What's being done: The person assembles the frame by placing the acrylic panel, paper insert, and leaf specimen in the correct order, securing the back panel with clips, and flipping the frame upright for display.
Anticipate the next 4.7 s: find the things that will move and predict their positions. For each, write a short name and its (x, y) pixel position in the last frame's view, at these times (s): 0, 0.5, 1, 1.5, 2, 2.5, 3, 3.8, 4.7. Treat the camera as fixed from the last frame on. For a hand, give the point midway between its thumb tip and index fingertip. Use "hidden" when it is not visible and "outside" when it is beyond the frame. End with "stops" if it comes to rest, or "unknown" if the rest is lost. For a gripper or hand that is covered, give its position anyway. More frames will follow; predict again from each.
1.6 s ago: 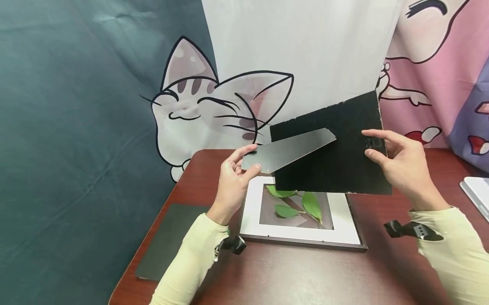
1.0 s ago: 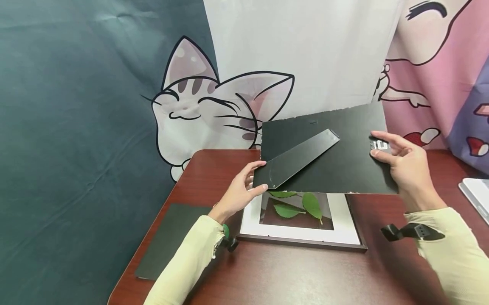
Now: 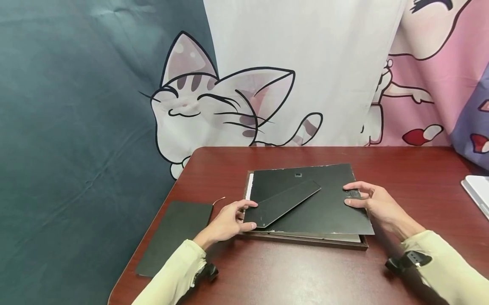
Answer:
black back panel with stand: (306, 199) (303, 199) (301, 199) (299, 201) stops

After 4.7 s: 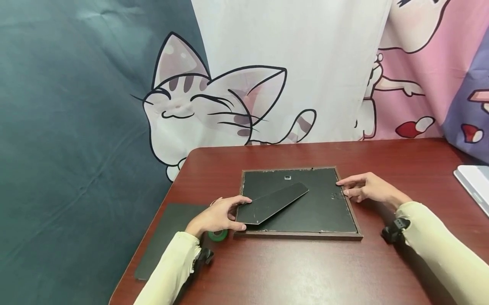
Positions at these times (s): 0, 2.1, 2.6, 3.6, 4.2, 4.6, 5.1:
left hand: (248, 216) (249, 217) (249, 217) (248, 221) (247, 208) (261, 176) (257, 205)
right hand: (342, 190) (312, 206) (316, 174) (314, 177) (310, 181) (283, 183) (295, 159)

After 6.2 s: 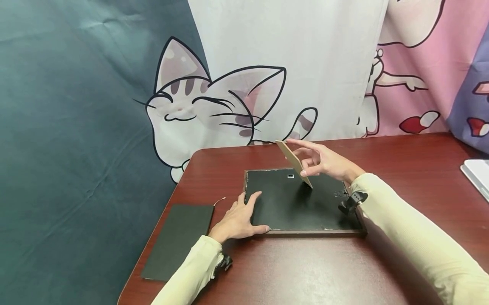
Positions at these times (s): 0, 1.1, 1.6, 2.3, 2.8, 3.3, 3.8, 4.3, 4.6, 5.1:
right hand: (294, 158) (296, 159) (294, 159) (305, 167) (296, 186) (288, 169) (309, 167) (313, 170) stops

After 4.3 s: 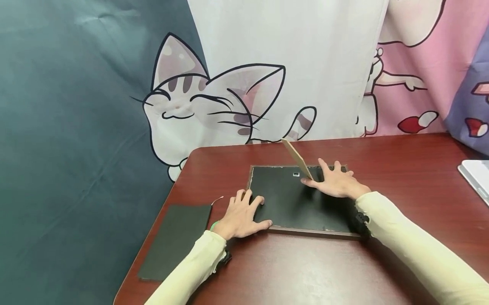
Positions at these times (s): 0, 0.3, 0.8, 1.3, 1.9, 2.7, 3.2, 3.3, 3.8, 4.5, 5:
black back panel with stand: (302, 197) (302, 197) (302, 197) (302, 197) (294, 195) (294, 195) (293, 194) (293, 193) (292, 188) (304, 164) (309, 151)
wooden picture frame with leaf specimen: (302, 198) (302, 199) (303, 198) (302, 198) (294, 197) (294, 196) (293, 195) (294, 195) (293, 191) (307, 166) (314, 151)
left hand: (266, 214) (265, 212) (265, 213) (266, 214) (256, 215) (248, 200) (253, 204) (252, 205) (249, 207) (268, 204) (289, 194)
right hand: (312, 169) (312, 170) (315, 171) (314, 171) (310, 170) (332, 174) (343, 169) (339, 172) (335, 166) (335, 123) (315, 101)

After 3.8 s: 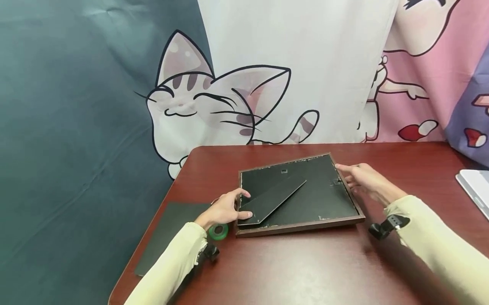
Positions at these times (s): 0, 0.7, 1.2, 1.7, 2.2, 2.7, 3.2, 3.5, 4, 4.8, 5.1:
black back panel with stand: (293, 191) (306, 167) (312, 154) (296, 159) (284, 165) (278, 178) (278, 170) (277, 167) hidden hidden hidden
wooden picture frame with leaf specimen: (294, 193) (310, 169) (317, 154) (302, 156) (289, 158) (284, 155) (287, 149) (290, 151) (301, 164) stops
left hand: (250, 208) (269, 206) (290, 196) (285, 184) (261, 188) (258, 188) (258, 188) (257, 186) (258, 175) (260, 148) (273, 146)
right hand: (336, 170) (339, 127) (321, 105) (292, 112) (275, 125) (259, 154) (273, 154) (280, 163) (269, 168) (278, 146) (278, 146)

